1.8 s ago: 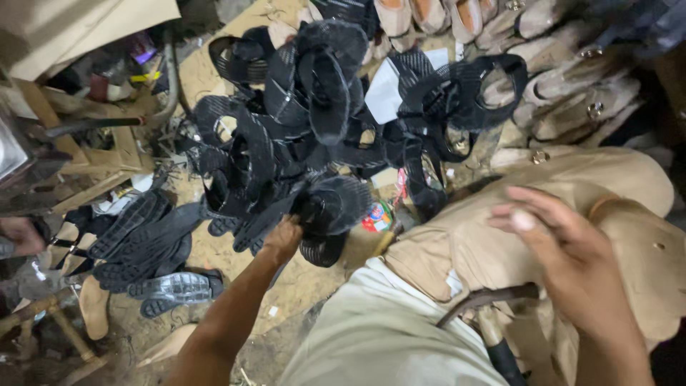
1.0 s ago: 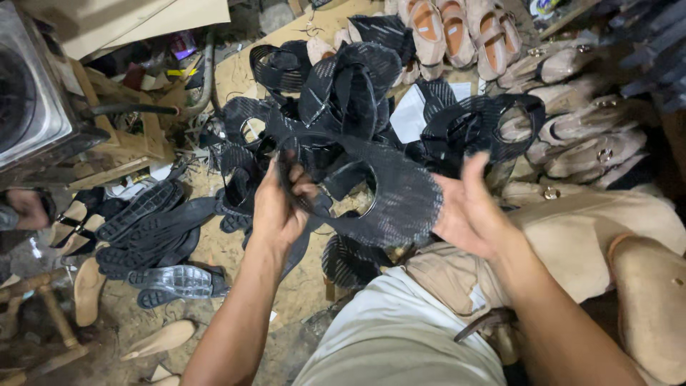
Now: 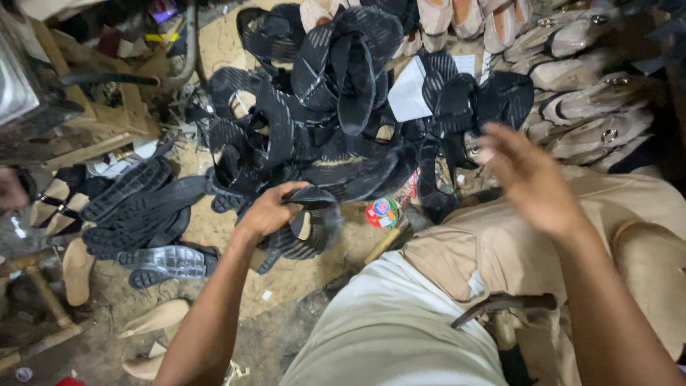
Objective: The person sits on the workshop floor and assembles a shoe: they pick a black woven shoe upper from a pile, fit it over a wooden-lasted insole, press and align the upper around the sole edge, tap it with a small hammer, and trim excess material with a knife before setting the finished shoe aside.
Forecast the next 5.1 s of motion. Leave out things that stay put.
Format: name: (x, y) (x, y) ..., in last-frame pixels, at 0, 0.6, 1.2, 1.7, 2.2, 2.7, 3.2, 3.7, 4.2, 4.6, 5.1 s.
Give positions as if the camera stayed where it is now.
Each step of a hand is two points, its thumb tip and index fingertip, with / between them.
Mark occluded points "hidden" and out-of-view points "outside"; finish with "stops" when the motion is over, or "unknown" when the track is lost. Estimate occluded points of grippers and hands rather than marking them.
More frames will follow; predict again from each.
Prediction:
black woven shoe upper: (303, 223) (477, 114) (491, 122) (478, 151) (458, 119) (441, 93) stops
black woven shoe upper: (359, 177) (313, 208) (361, 222) stops
black woven shoe upper: hidden (275, 120) (275, 120) (279, 111) (411, 121) (456, 168) (460, 154) (537, 203) (565, 184) (580, 195) (410, 161)
left hand: (299, 211)/(308, 189) (292, 204)/(296, 171) (297, 152)/(256, 124) (267, 119)/(264, 118) (292, 124)/(320, 130) (383, 190)/(381, 172) (396, 185)/(388, 173) (457, 227)/(467, 192) (492, 214)/(491, 134) (510, 249)/(510, 175) (396, 157)/(366, 133)
right hand: (485, 160)/(488, 127) (499, 138)/(497, 122) (515, 145)/(503, 129) (534, 151)/(521, 130) (530, 131)/(496, 104) (542, 133)/(531, 94) (562, 115)/(565, 99) (650, 166)/(641, 185) (676, 148)/(655, 176) outside/(678, 174) (535, 120)/(557, 75)

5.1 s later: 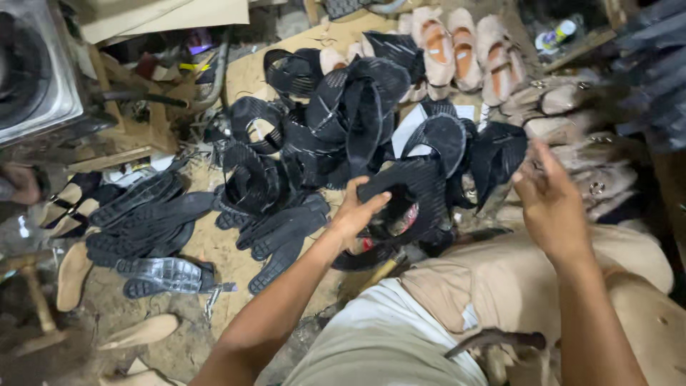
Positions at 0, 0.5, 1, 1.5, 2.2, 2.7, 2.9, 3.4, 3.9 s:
black woven shoe upper: (407, 202) (382, 222) stops
black woven shoe upper: (370, 107) (371, 95) (452, 152) (495, 148) stops
black woven shoe upper: hidden hidden hidden (308, 133) (353, 153) (443, 169) (458, 190) (473, 206) (377, 162)
left hand: (394, 196)/(368, 172) (361, 121)/(350, 97) (316, 115)/(283, 98) (302, 130)/(296, 123) (305, 194)/(308, 172) (400, 173)/(411, 167) (393, 149)/(396, 147) (448, 168)/(475, 181) (383, 182)/(371, 157)
right hand: (518, 174)/(537, 138) (470, 193)/(468, 167) (475, 141)/(472, 130) (525, 162)/(531, 149) (406, 145)/(405, 135) (523, 189)/(497, 178) (562, 211)/(564, 200) (476, 267)/(501, 220) (420, 229)/(430, 187)

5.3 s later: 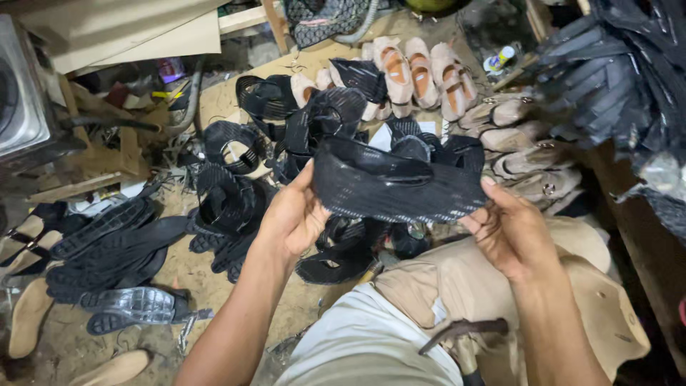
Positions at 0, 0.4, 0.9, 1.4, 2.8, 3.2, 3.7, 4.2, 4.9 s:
black woven shoe upper: (397, 184) (498, 167) outside outside (627, 376) (647, 340) (603, 277) (601, 272) (614, 280)
wooden shoe last with insole: (606, 306) (606, 306) (606, 306) (606, 306) (586, 337) (587, 284) (579, 262) (573, 256) (586, 261)
left hand: (309, 162)/(334, 162) (393, 113)/(427, 113) outside (625, 317)/outside (588, 314)/(618, 298) (567, 255)/(583, 230) (541, 189)/(544, 197) (540, 191)/(546, 171) (571, 217)/(576, 195)
right hand: (491, 185)/(474, 182) (613, 190)/(598, 190) outside outside outside outside/(684, 385) (643, 330)/(641, 315) (645, 325)/(642, 308) (653, 338)/(645, 320)

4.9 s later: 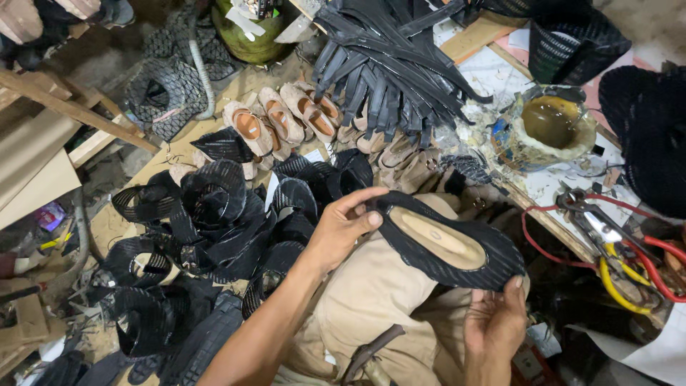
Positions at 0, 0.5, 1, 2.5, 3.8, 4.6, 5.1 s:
black woven shoe upper: (456, 249) (470, 259) (475, 262) (556, 292) (506, 177) (529, 227) (498, 203)
wooden shoe last with insole: (439, 238) (455, 259) (457, 260) (485, 288) (473, 189) (509, 238) (467, 240)
metal pincers: (590, 212) (590, 212) (590, 212) (590, 212) (657, 226) (577, 230) (514, 211)
left hand: (381, 219)/(385, 195) (382, 213)/(388, 200) (414, 244)/(387, 206) (422, 270)/(420, 195) (489, 160)/(495, 113) (511, 243)/(542, 192) (492, 207)/(524, 153)
right hand: (519, 279)/(511, 264) (532, 298)/(525, 280) (534, 305)/(527, 290) (656, 357)/outside (685, 190)/outside (577, 257)/(581, 280) (509, 237)/(520, 229)

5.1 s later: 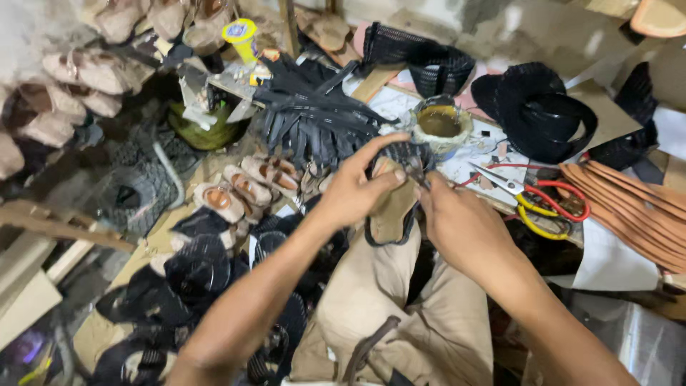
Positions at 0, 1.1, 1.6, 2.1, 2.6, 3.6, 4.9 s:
black woven shoe upper: (407, 177) (399, 157) (376, 189) (382, 179) (338, 195) (385, 250) (373, 299)
wooden shoe last with insole: (390, 204) (383, 176) (364, 205) (361, 204) (349, 212) (404, 263) (371, 333)
small hammer with black grip: (373, 354) (371, 356) (433, 190) (576, 265) (353, 343) (350, 314) (350, 314)
metal pincers: (422, 180) (509, 163) stops
left hand: (401, 179)/(408, 138) (377, 118)/(372, 112) (362, 165)/(362, 146) (369, 184)/(354, 144) (336, 184)/(334, 165) (377, 217)/(395, 223) (384, 284)/(373, 240)
right hand: (424, 198)/(432, 192) (389, 364)/(389, 335) (427, 208)/(421, 219) (467, 225)/(472, 205) (397, 314)/(400, 284) (415, 333)/(426, 273) (399, 283)/(399, 263)

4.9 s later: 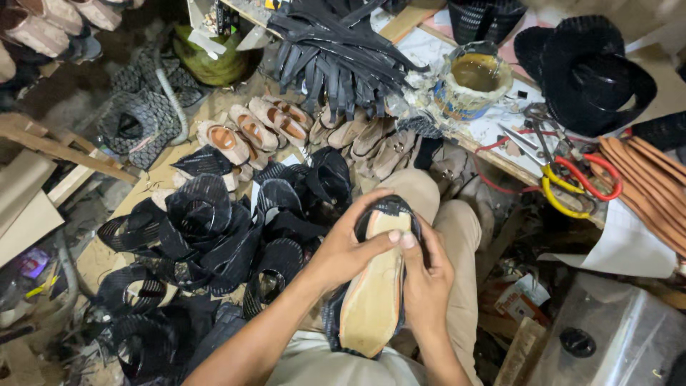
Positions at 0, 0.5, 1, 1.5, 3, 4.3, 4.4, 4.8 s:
black woven shoe upper: (381, 252) (397, 246) (402, 251) (402, 251) (362, 269) (402, 211) (402, 207) (411, 228)
wooden shoe last with insole: (375, 284) (384, 292) (392, 294) (391, 300) (366, 299) (438, 238) (430, 240) (440, 253)
left hand: (395, 237)/(389, 192) (383, 258)/(374, 219) (382, 271)/(376, 260) (385, 280)/(379, 274) (378, 252)/(396, 214) (366, 176)/(415, 153) (366, 170)/(419, 150) (393, 225)/(419, 172)
right hand: (410, 239)/(412, 219) (416, 267)/(417, 265) (420, 282)/(426, 282) (419, 282)/(423, 280) (392, 299)/(390, 269) (426, 249)/(461, 247) (417, 251)/(451, 250) (434, 265)/(461, 253)

